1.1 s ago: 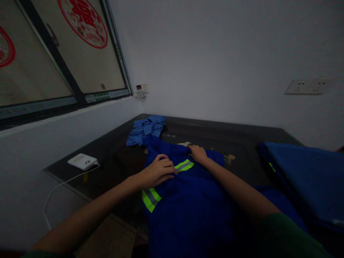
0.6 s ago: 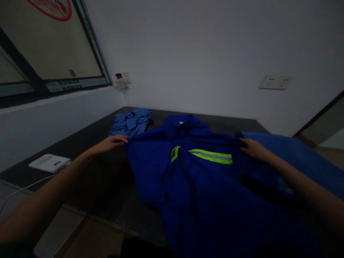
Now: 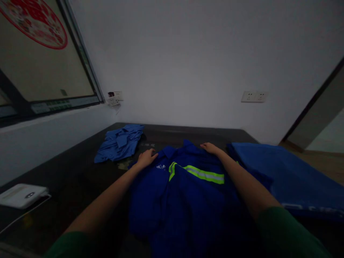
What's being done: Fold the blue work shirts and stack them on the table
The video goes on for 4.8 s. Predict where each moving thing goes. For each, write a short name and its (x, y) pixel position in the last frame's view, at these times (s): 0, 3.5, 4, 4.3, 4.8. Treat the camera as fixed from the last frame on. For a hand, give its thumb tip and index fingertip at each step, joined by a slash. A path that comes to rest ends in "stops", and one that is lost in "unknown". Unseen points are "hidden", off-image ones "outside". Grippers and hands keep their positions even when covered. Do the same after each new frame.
dark blue work shirt with reflective stripe: (185, 201) (188, 126) (185, 126) (184, 130) (186, 129)
left hand: (158, 155)/(156, 153) outside (180, 86)/(180, 78) (179, 87)/(178, 78) (186, 76)/(184, 65)

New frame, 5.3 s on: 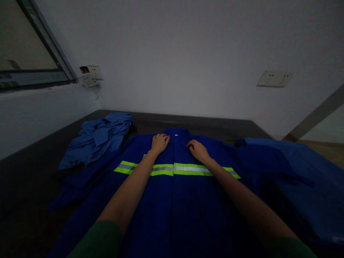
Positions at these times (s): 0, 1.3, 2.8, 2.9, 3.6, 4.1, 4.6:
left hand: (170, 137)/(169, 136) (187, 148)/(189, 143) (170, 139)/(170, 134) (170, 139)/(169, 134) unknown
right hand: (191, 146)/(187, 147) (190, 134)/(183, 130) (191, 135)/(190, 128) (191, 135)/(188, 132) (187, 139)/(188, 132) (184, 141)/(189, 132) (183, 138)/(189, 132)

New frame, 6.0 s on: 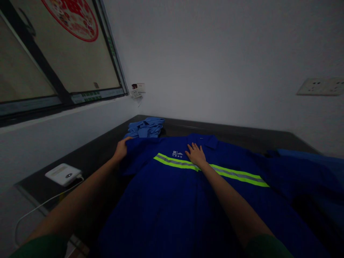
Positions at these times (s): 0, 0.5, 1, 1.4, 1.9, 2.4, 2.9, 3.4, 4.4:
dark blue work shirt with reflective stripe: (192, 191) (193, 192) (193, 190) (193, 188) (193, 199) (193, 199) (193, 199) (195, 185) (198, 189)
left hand: (132, 143)/(135, 139) (129, 141)/(126, 144) (129, 131)/(128, 130) (138, 138)/(136, 132) (141, 160)/(146, 152) (130, 200)/(137, 182) (179, 176)/(182, 170) (248, 158)/(248, 150) (293, 193)/(283, 176)

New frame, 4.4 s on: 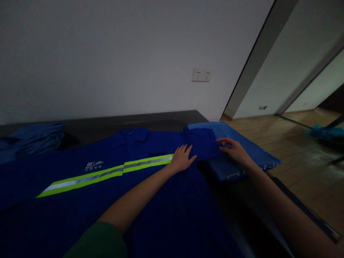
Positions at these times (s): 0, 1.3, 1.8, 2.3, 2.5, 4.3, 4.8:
dark blue work shirt with reflective stripe: (126, 197) (140, 196) (139, 202) (152, 211) (151, 217) stops
right hand: (219, 148)/(215, 142) (1, 230)/outside (20, 184)/(21, 182) (123, 151)/(125, 144) (130, 157)/(132, 146) (108, 174)/(110, 169) (109, 173)/(110, 169)

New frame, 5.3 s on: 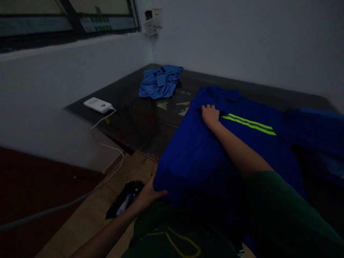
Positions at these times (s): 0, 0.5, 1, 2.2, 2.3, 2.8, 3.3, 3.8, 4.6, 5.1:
dark blue work shirt with reflective stripe: (220, 148) (225, 148) (223, 147) (217, 139) (221, 137) (219, 139) (220, 139) (217, 140) (220, 140) (221, 139)
left hand: (167, 191)/(161, 173) (192, 185)/(187, 179) (196, 166)/(196, 168) (207, 93)/(206, 93) (208, 92)/(206, 92) (208, 98)/(205, 93) (209, 93)/(211, 88) (204, 111)/(206, 107) (211, 114)/(211, 116) (212, 116)/(212, 118)

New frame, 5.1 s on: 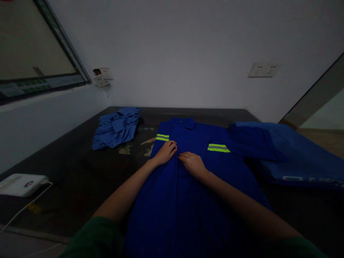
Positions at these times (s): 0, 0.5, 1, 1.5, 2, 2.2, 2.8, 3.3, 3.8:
left hand: (177, 150)/(178, 150) (177, 152)/(178, 142) (178, 152)/(170, 140) (176, 153)/(168, 138) (179, 153)/(172, 139) (178, 152)/(174, 140) (176, 148)/(174, 139) (181, 154)/(179, 145) (177, 144)/(175, 138)
right hand: (182, 160)/(177, 159) (184, 159)/(180, 158) (179, 153)/(177, 151) (169, 147)/(171, 145) (174, 146)/(176, 147) (178, 159)/(177, 157) (182, 170)/(177, 163) (213, 175)/(211, 161) (211, 158)/(210, 149)

